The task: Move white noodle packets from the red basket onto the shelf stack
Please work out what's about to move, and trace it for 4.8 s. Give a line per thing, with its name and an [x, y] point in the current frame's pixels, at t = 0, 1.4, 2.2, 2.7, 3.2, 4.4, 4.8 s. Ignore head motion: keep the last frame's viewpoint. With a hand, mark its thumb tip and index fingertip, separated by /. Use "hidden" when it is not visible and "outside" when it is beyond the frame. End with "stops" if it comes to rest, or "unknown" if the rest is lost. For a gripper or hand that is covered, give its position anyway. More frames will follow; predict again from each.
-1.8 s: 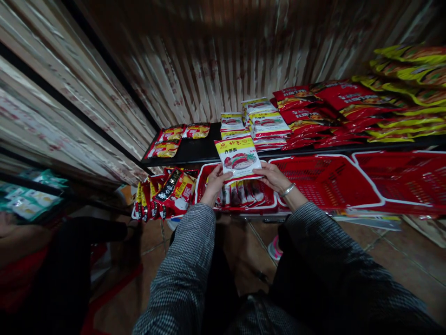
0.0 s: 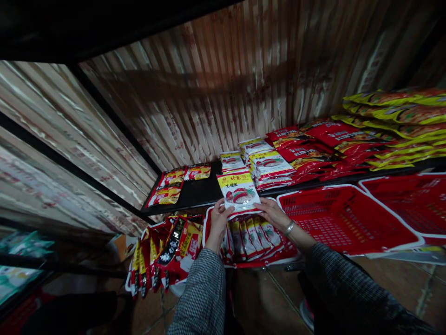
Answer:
white and yellow noodle packet: [239, 193] [253, 217] [254, 226] [261, 239] [278, 255] [270, 242] [264, 233]
left hand: [235, 208]/[227, 197] [244, 210]/[241, 207] [234, 203]/[235, 205] [258, 245]/[254, 238] [273, 259]/[268, 252] [252, 233]/[255, 235] [247, 229]/[249, 231]
right hand: [254, 204]/[252, 199] [261, 204]/[256, 202] [258, 208]/[255, 208] [263, 203]/[263, 195] [256, 218]/[258, 219] [267, 213]/[267, 214] [271, 204]/[272, 207]

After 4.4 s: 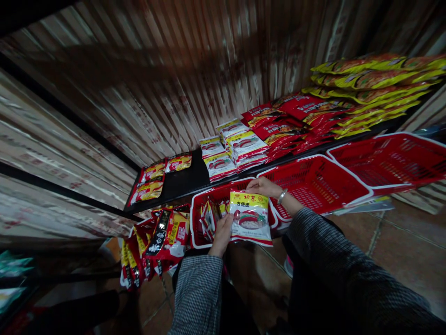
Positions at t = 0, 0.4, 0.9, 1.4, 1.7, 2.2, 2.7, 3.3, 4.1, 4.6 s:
white and yellow noodle packet: [250, 218] [244, 211] [231, 202] [230, 198] [224, 197] [220, 194] stops
left hand: [233, 213]/[238, 214] [228, 210]/[232, 211] [216, 205]/[220, 203] [222, 206]/[221, 201] [223, 208]/[218, 201] [222, 208]/[214, 199] [227, 213]/[214, 199] stops
right hand: [245, 192]/[246, 193] [248, 184]/[251, 186] [241, 190]/[241, 194] [240, 196]/[236, 196] [238, 198]/[234, 198] [239, 203]/[236, 200] [238, 205]/[235, 201] [238, 204]/[236, 202] [236, 205]/[233, 202] [236, 203]/[232, 199]

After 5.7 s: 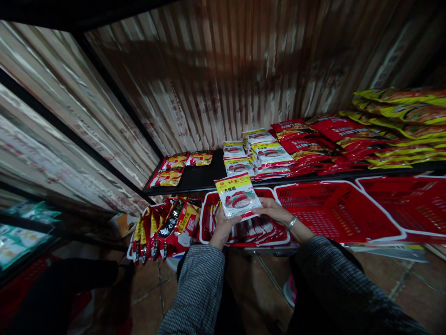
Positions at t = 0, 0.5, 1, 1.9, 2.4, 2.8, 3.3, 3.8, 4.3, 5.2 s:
white and yellow noodle packet: [238, 196] [237, 195] [238, 196] [238, 195] [243, 198] [243, 197] [247, 192] [243, 195] [238, 199] [242, 203]
left hand: [242, 217]/[231, 200] [242, 217]/[230, 199] [243, 216]/[231, 199] [243, 216]/[231, 200] [245, 219]/[234, 200] [245, 217]/[235, 200] [243, 213]/[241, 210] [245, 215]/[241, 211] [247, 217]/[241, 211] [227, 207]/[230, 204]
right hand: [252, 211]/[247, 205] [251, 211]/[247, 205] [251, 211]/[246, 204] [249, 209]/[245, 202] [252, 201]/[247, 198] [253, 200]/[249, 197] [256, 196]/[252, 193] [254, 198]/[249, 194] [248, 200]/[243, 196] [251, 200]/[247, 197]

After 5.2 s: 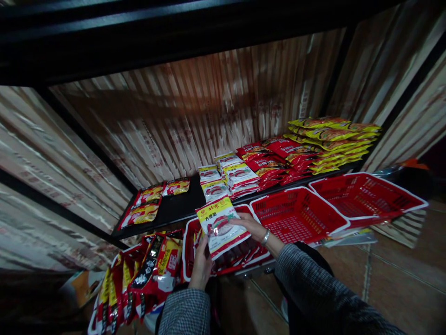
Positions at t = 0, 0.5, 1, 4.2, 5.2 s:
white and yellow noodle packet: [222, 226] [218, 229] [212, 227] [215, 189] [216, 190]
left hand: [209, 234]/[212, 230] [217, 241]/[214, 236] [212, 237]/[209, 233] [206, 197]/[200, 190] [212, 237]/[209, 234]
right hand: [230, 222]/[226, 220] [228, 227]/[223, 223] [229, 230]/[226, 229] [212, 200]/[211, 193] unknown

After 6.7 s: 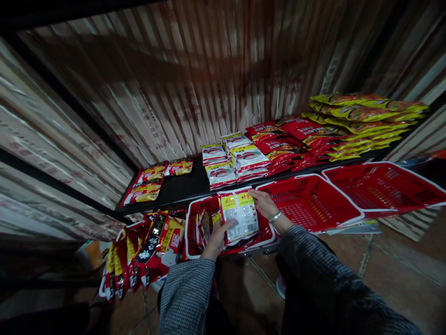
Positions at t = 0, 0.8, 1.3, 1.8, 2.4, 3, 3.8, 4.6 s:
white and yellow noodle packet: [238, 215] [246, 223] [255, 230] [245, 223] [243, 219] [251, 227] [234, 211] [243, 212]
left hand: [237, 221]/[235, 214] [245, 234]/[243, 226] [252, 238]/[250, 230] [242, 232]/[240, 226] [241, 230]/[238, 223] [248, 240]/[245, 231] [239, 226]/[235, 216] [222, 214]/[223, 211]

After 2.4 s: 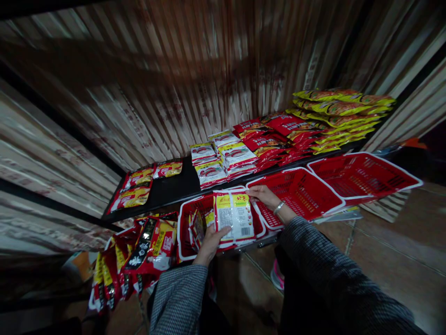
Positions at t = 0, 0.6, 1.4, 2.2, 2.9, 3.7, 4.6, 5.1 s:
white and yellow noodle packet: [233, 217] [241, 224] [224, 210] [232, 211] [236, 227] [238, 232] [231, 202] [230, 204]
left hand: [231, 228]/[229, 221] [239, 237]/[236, 228] [229, 224]/[225, 215] [212, 213]/[214, 211] [221, 217]/[223, 216] [217, 210]/[219, 213] [231, 226]/[234, 228] [226, 224]/[228, 224]
right hand: [244, 192]/[246, 197] [243, 193]/[243, 192] [237, 206]/[234, 199] [238, 212]/[231, 205] [235, 202]/[240, 206] [235, 200]/[237, 205] [234, 199]/[231, 197] [234, 199]/[231, 199]

